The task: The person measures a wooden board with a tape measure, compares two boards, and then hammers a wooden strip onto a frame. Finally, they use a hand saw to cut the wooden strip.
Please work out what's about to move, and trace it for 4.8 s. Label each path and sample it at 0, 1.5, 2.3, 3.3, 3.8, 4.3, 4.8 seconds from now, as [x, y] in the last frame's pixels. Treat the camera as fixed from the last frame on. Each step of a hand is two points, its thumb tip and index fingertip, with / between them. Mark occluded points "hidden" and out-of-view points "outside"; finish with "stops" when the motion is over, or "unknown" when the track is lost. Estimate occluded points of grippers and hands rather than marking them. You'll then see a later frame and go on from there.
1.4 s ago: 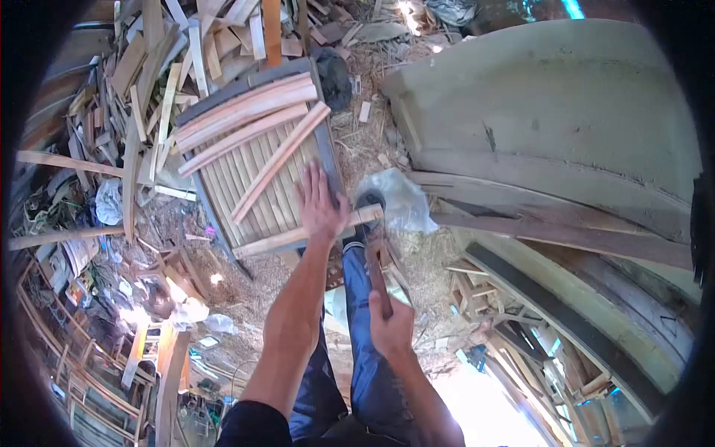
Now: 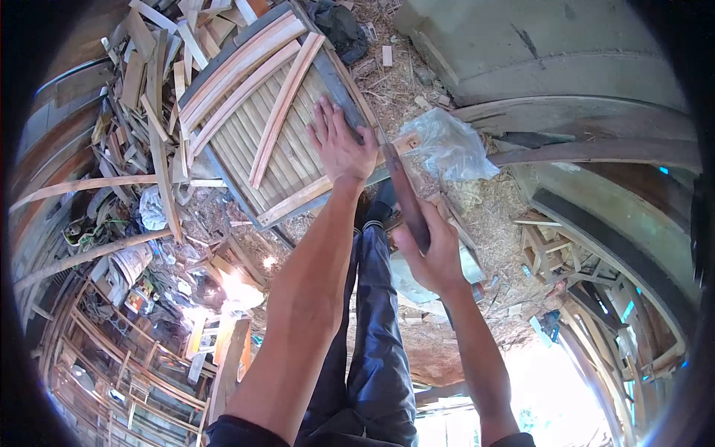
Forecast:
hand saw with wooden handle: [390, 154] [379, 144] [371, 124] [393, 168] [383, 155] [472, 141] [468, 171]
right hand: [401, 219]/[406, 212] [384, 186]/[393, 203] [376, 159]/[384, 184] [405, 219]/[412, 221] [399, 194]/[404, 183] [442, 205]/[443, 215] [460, 233]/[462, 238]

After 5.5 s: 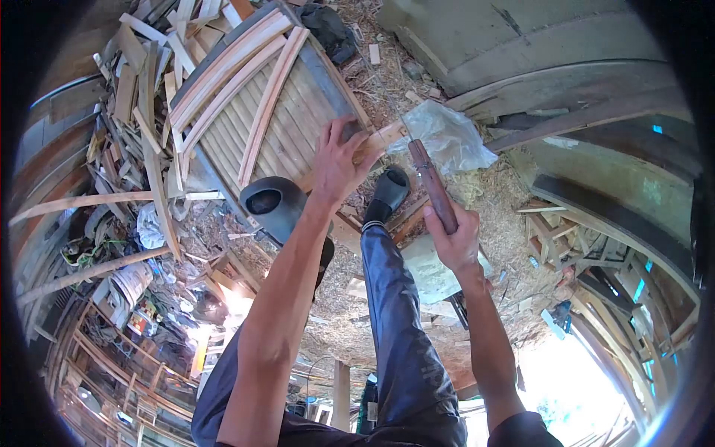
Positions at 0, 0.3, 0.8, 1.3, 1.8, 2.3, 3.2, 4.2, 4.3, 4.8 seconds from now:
hand saw with wooden handle: [416, 145] [406, 151] [412, 150] [423, 155] [432, 139] [396, 158] [372, 148] [404, 144] [403, 143] [389, 130]
short flat wooden strip: [327, 173] [326, 169] [330, 171] [336, 161] [337, 142] [328, 150] [323, 153] [335, 143] stops
left hand: [377, 153]/[367, 131] [376, 146]/[362, 132] [375, 156]/[367, 135] [371, 150]/[369, 132] [377, 119]/[379, 95] [358, 133]/[357, 123] [353, 132]/[346, 130] [376, 122]/[365, 113] [375, 122]/[366, 114] [372, 120]/[362, 118]
right hand: [424, 209]/[431, 213] [417, 212]/[424, 216] [424, 213]/[431, 217] [441, 222]/[450, 224] [443, 205]/[449, 211] [421, 218]/[433, 226] [392, 201]/[402, 213] [433, 186]/[437, 204] [429, 186]/[434, 203] [409, 178]/[423, 192]

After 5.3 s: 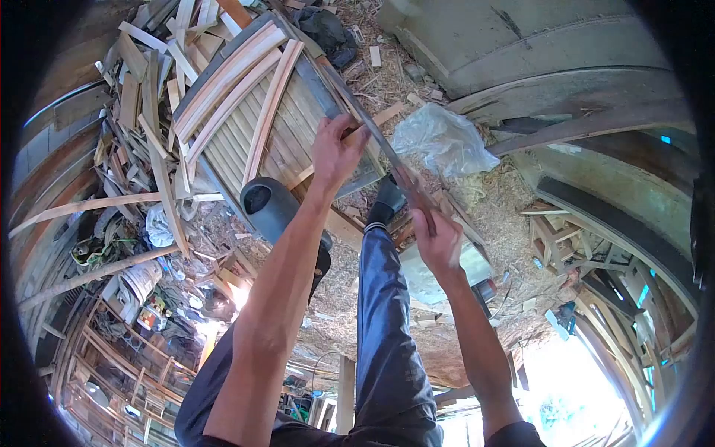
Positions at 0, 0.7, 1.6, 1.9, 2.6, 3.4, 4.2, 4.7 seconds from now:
hand saw with wooden handle: [393, 160] [393, 157] [388, 152] [409, 180] [390, 160] [383, 142] [388, 150] [429, 197]
right hand: [413, 211]/[425, 222] [415, 206]/[419, 200] [406, 199]/[410, 194] [427, 226]/[430, 226] [409, 209]/[413, 209] [405, 197]/[412, 197] [408, 195]/[416, 200] [440, 236]/[446, 242]

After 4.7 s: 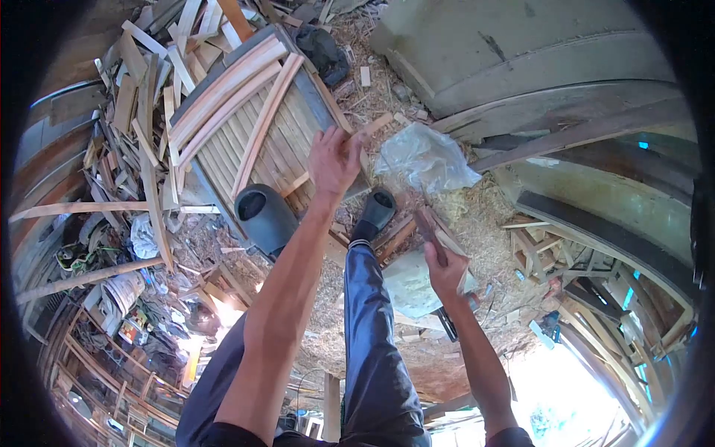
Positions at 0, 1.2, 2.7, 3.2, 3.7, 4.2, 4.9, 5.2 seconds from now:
hand saw with wooden handle: [417, 208] [423, 184] [393, 165] [404, 158] [396, 155] [381, 154] [391, 173] [384, 155]
short flat wooden strip: [324, 163] [323, 158] [307, 137] [316, 147] [323, 163] [329, 155] stops
left hand: [361, 138]/[348, 143] [356, 143]/[346, 127] [323, 108]/[323, 105] [341, 119]/[339, 109] [366, 144]/[364, 120] [361, 134]/[355, 127] stops
right hand: [428, 244]/[434, 251] [432, 238]/[439, 246] [409, 210]/[422, 225] [419, 204]/[421, 213] [408, 201]/[411, 214] [393, 197]/[399, 207] [406, 214]/[411, 224] [398, 195]/[406, 207]

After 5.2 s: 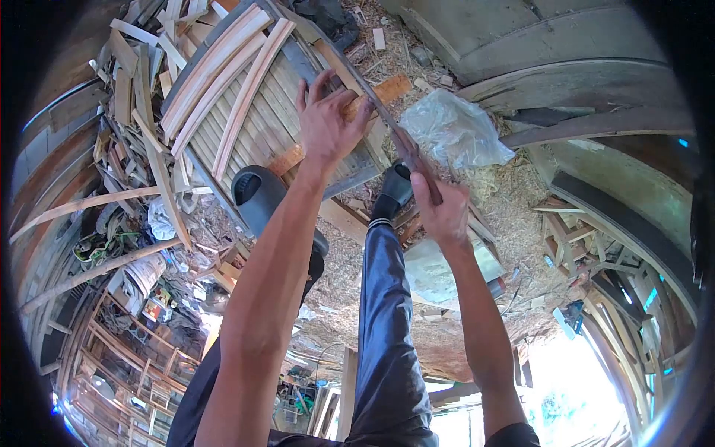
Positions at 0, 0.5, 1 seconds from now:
right hand: [414, 180]/[425, 193] [406, 175]/[413, 175] [413, 184]/[415, 188]

